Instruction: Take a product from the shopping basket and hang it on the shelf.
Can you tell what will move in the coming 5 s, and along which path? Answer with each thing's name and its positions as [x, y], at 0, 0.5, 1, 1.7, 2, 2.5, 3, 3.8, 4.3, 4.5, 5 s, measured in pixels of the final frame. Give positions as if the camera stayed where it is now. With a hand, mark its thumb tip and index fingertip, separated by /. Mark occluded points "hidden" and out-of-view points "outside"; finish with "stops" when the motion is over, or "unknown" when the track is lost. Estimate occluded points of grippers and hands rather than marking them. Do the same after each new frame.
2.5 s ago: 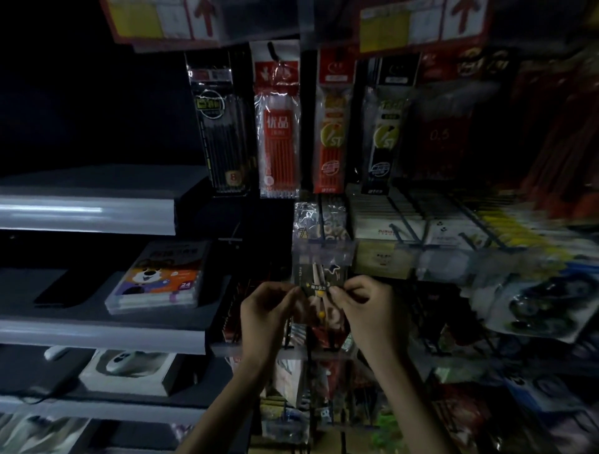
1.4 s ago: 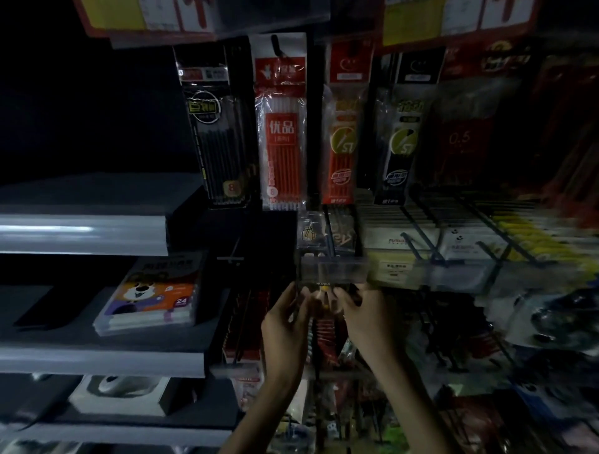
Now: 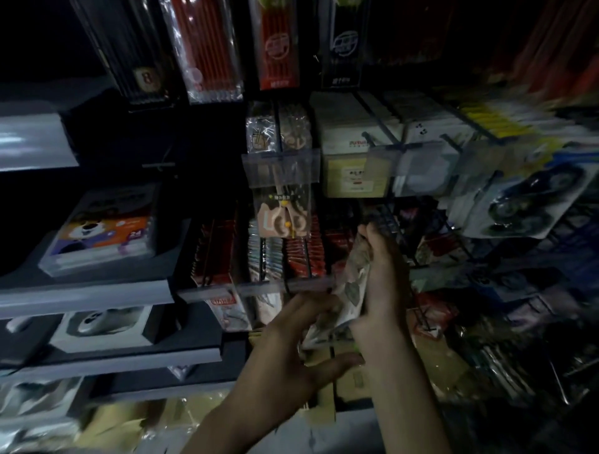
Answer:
blue scissors pack: [346, 292] [329, 289] [306, 285] [320, 271] [299, 256] [290, 220] [284, 214] [287, 212] [282, 212] [279, 213] [278, 191]
left hand: [363, 359]/[351, 304] [292, 295]/[305, 280] [272, 262]/[281, 258] [258, 190]/[267, 199] [246, 162]/[260, 155] [240, 180]/[258, 150] [244, 182]/[257, 148] [249, 218]/[240, 194] [257, 219]/[257, 214] [262, 221]/[258, 216] [258, 192]/[254, 192]
right hand: [369, 222]/[352, 227] [371, 241]/[350, 243] [326, 252]/[323, 246] [343, 239]/[341, 232] [323, 217]/[321, 210] [309, 177]/[306, 175] [302, 171]/[301, 170] [303, 171]/[303, 173] [302, 205]/[313, 196] [298, 215]/[318, 201] [293, 188]/[309, 183]

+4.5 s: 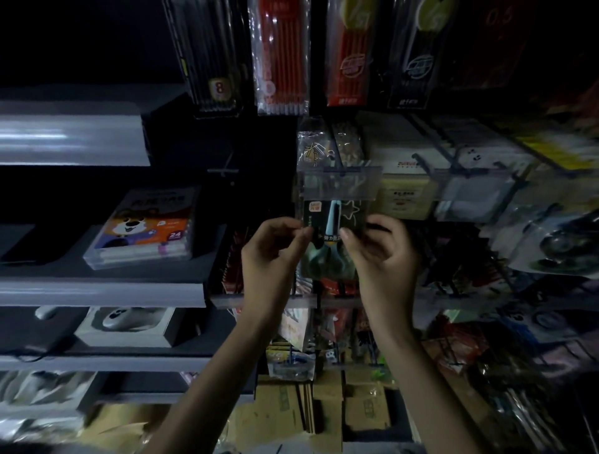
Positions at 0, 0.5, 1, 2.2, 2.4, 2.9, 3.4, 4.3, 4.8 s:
blue scissors pack: [330, 227] [326, 206] [329, 206] [329, 205] [331, 205] [332, 205] [313, 211] hidden hidden
left hand: [306, 234]/[303, 228] [304, 205]/[300, 204] [307, 225]/[295, 213] [313, 231]/[299, 216] [308, 231]/[298, 219] [313, 238]/[300, 224] [197, 331]/[197, 316] outside outside
right hand: [345, 231]/[365, 219] [337, 203]/[353, 199] [336, 216]/[360, 203] [335, 224]/[360, 203] [339, 223]/[362, 202] [343, 234]/[368, 208] [249, 320]/[248, 307] outside outside

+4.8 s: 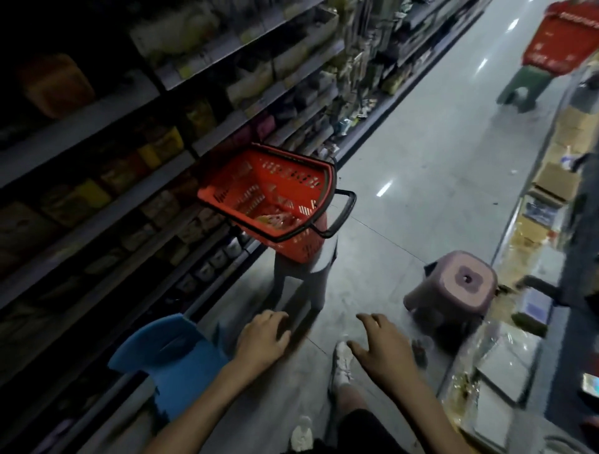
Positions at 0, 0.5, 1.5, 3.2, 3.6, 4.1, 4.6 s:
pink scissors pack: hidden hidden hidden [257, 221] [273, 200] [237, 133] [249, 134]
purple scissors pack: hidden hidden [295, 220] [297, 193] [287, 185] [274, 136] [259, 125]
left hand: [289, 330]/[286, 312] [271, 243]/[266, 233] [255, 212]/[252, 225] [283, 219]/[280, 215] [267, 197]/[266, 199] [222, 123]/[226, 127] [227, 121]/[230, 126]
right hand: [347, 339]/[357, 313] [312, 231]/[309, 221] [284, 234]/[288, 225] [298, 195]/[297, 191] [294, 175]/[288, 179] [276, 134]/[277, 142] [270, 127]/[271, 121]

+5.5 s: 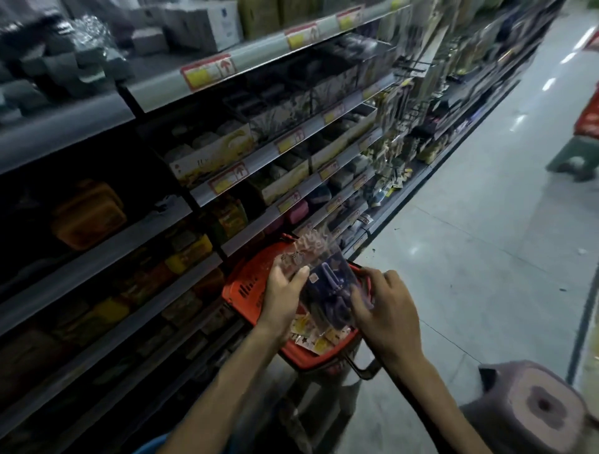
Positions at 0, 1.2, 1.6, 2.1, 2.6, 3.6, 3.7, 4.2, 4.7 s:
pink scissors pack: [304, 262] outside hidden hidden hidden hidden hidden hidden hidden
purple scissors pack: [328, 284] outside hidden hidden hidden hidden hidden hidden hidden
left hand: [307, 270]/[301, 257] outside unknown
right hand: [352, 288]/[360, 274] outside unknown

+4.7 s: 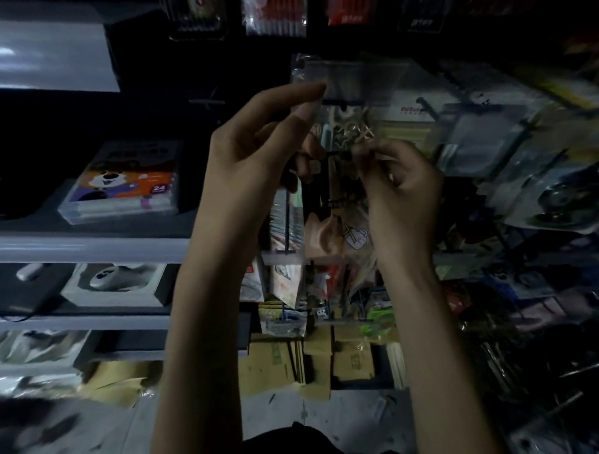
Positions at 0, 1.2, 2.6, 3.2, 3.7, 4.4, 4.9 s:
pink scissors pack: [337, 195] [325, 177] [325, 167] [324, 159] [323, 156] [324, 157] [331, 153]
purple scissors pack: [360, 245] [362, 227] hidden hidden hidden hidden hidden
left hand: [303, 115]/[322, 96] [282, 157]/[289, 147] [304, 201]/[297, 205] [306, 185]/[301, 192] [310, 184]/[299, 159] [311, 185]/[301, 164] [313, 192]/[287, 174]
right hand: [361, 147]/[360, 147] [357, 129]/[355, 141] [333, 190]/[346, 209] [330, 172]/[350, 195] [338, 168]/[356, 156] [335, 169]/[350, 161] [419, 147]/[399, 158]

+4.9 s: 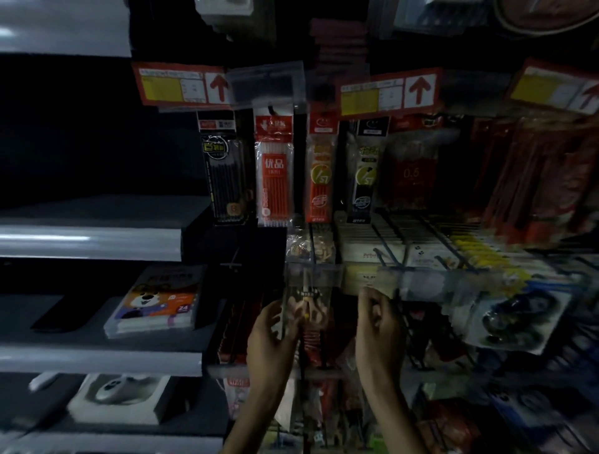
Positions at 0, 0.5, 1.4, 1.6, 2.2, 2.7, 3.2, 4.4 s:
purple scissors pack: hidden [372, 416] [330, 408] [333, 409] [326, 373] [342, 366] [323, 333] [315, 318]
left hand: [301, 316]/[282, 300] [325, 384]/[307, 348] [314, 424]/[321, 417] [316, 420]/[323, 406] [299, 334]/[299, 343] [281, 275]/[295, 284] [279, 264]/[298, 259] [280, 274]/[296, 262]
right hand: [368, 290]/[360, 293] [401, 339]/[393, 341] [388, 345]/[359, 348] [340, 356]/[337, 350] [333, 326]/[332, 328] [343, 320]/[343, 323] [336, 290]/[333, 292] [330, 278]/[328, 285]

